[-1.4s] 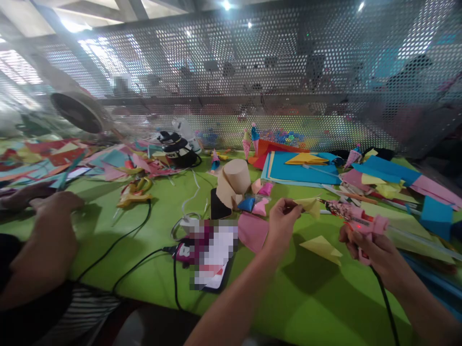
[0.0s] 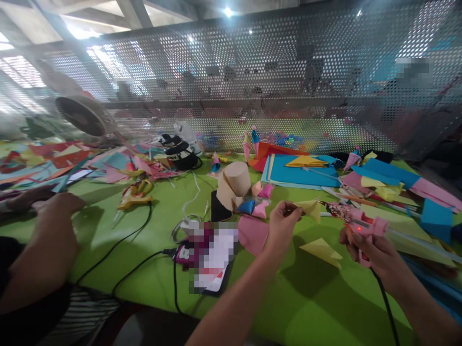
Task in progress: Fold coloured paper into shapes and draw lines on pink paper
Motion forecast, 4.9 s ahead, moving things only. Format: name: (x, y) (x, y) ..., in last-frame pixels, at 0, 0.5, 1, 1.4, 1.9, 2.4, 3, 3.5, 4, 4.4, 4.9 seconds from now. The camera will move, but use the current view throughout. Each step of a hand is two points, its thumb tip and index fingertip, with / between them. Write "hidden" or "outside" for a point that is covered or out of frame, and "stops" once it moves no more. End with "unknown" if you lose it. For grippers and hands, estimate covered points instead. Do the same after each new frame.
pink hot glue gun: (361, 225) (361, 225) (362, 225) (363, 225) (364, 225) (387, 223) outside hidden hidden hidden hidden
folded yellow paper triangle: (310, 209) (310, 209) (311, 208) (311, 209) (311, 209) (311, 206) (313, 208) (307, 206) (306, 206) (301, 204) (308, 205)
folded yellow paper triangle: (322, 251) (322, 251) (322, 251) (322, 251) (322, 251) (322, 251) (322, 251) (322, 251) (322, 251) (318, 254) (323, 215)
left hand: (303, 208)/(297, 210) (303, 209)/(297, 210) (303, 208)/(296, 210) (304, 208)/(297, 209) (303, 208)/(297, 209) (303, 206)/(294, 208) (307, 209)/(295, 208) (300, 205)/(291, 206) (298, 205)/(291, 206) (295, 203)/(289, 205) (302, 208)/(296, 209)
right hand: (351, 232)/(346, 246) (349, 233)/(349, 250) (351, 234)/(351, 249) (352, 232)/(351, 246) (352, 232)/(352, 247) (382, 230)/(358, 234) outside unknown

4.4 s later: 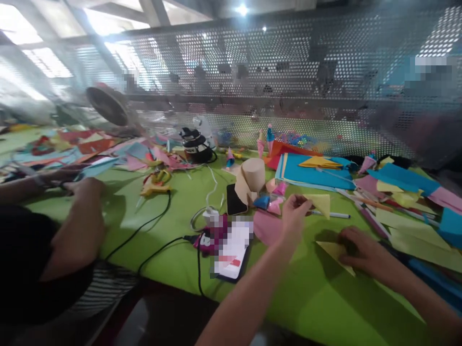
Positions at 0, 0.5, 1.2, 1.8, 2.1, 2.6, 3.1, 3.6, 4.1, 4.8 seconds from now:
folded yellow paper triangle: (320, 203) (327, 204) (332, 209) (333, 210) (334, 210) (334, 209) (338, 209) (337, 209) (337, 210) (342, 213)
folded yellow paper triangle: (334, 253) (343, 215) (341, 215) (342, 215) (342, 215) (343, 215) (345, 215) stops
left hand: (315, 201)/(308, 203) (321, 206)/(314, 207) (328, 212)/(322, 212) (329, 214)/(325, 212) (330, 214)/(325, 212) (331, 215)/(326, 212) (333, 209)/(328, 209) (333, 208)/(328, 209) (333, 207)/(328, 209) (334, 212)/(333, 212)
right hand: (339, 256)/(339, 248) (350, 214)/(350, 213) (347, 214)/(348, 216) (347, 213)/(348, 214) (347, 212)/(348, 215) (348, 211)/(348, 214) (349, 211)/(348, 214) (348, 211)/(348, 214) (348, 212)/(347, 214) (354, 213)/(351, 210)

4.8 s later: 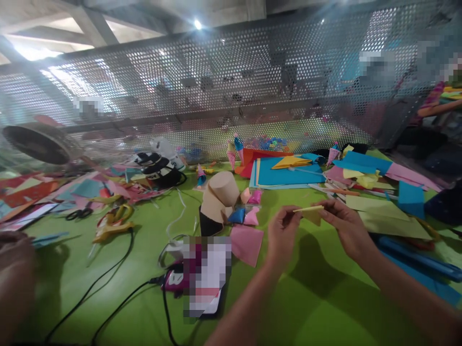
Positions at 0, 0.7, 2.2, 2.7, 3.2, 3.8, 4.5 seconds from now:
folded yellow paper triangle: (309, 211) (310, 212) (311, 215) (311, 219) (316, 221) stops
folded yellow paper triangle: (314, 215) (316, 216) (318, 220) (318, 224) (321, 226) (322, 225) (317, 226)
left hand: (301, 212)/(301, 212) (301, 214)/(301, 212) (305, 215)/(303, 211) (309, 219)/(308, 218) (310, 220)/(310, 220) stops
right hand: (319, 209)/(318, 206) (321, 209)/(320, 209) (322, 210)/(321, 212) (319, 218)/(319, 217) (320, 220)/(320, 219) (324, 218)/(323, 218) (322, 220)/(322, 221)

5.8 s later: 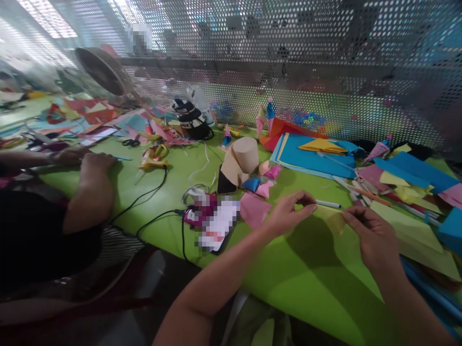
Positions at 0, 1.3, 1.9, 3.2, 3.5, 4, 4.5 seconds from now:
left hand: (317, 206)/(316, 205) (323, 215)/(321, 216) (322, 217)/(321, 218) (319, 215)/(320, 215) stops
right hand: (343, 213)/(345, 213) (335, 219)/(335, 219) stops

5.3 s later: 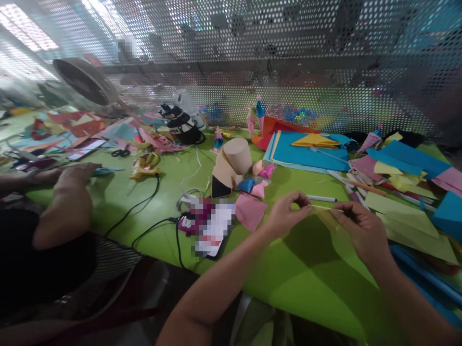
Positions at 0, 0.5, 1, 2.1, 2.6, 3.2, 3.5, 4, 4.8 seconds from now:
folded yellow paper triangle: (320, 210) (322, 212) (323, 213) (320, 203) (317, 201) (319, 202) (319, 206) (320, 210) (320, 214)
folded yellow paper triangle: (326, 217) (326, 219) (326, 220) (322, 205) (319, 203) (321, 204) (320, 208) (322, 218) (322, 221)
right hand: (332, 210)/(332, 211) (329, 212)/(329, 212) (330, 210)/(330, 210) (327, 213)/(328, 209) (329, 211)/(331, 214) (332, 212)/(331, 203) (326, 213)/(325, 204) (328, 212)/(329, 210) (328, 212)/(328, 212)

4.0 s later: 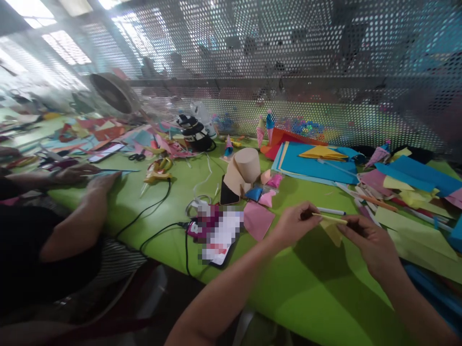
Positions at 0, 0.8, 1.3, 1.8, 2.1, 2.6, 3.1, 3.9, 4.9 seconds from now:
folded yellow paper triangle: (330, 222) (330, 226) (330, 226) (331, 221) (334, 218) (338, 218) (341, 217) (328, 221) (328, 218)
folded yellow paper triangle: (332, 230) (332, 233) (333, 234) (332, 224) (335, 220) (338, 222) (340, 220) (328, 223) (330, 225)
left hand: (323, 217)/(320, 218) (323, 216)/(319, 218) (322, 213)/(317, 216) (331, 228)/(330, 225) (329, 224)/(328, 226) (328, 225)/(329, 229) (331, 225)/(333, 228) (328, 220)/(326, 223) (331, 222)/(327, 217)

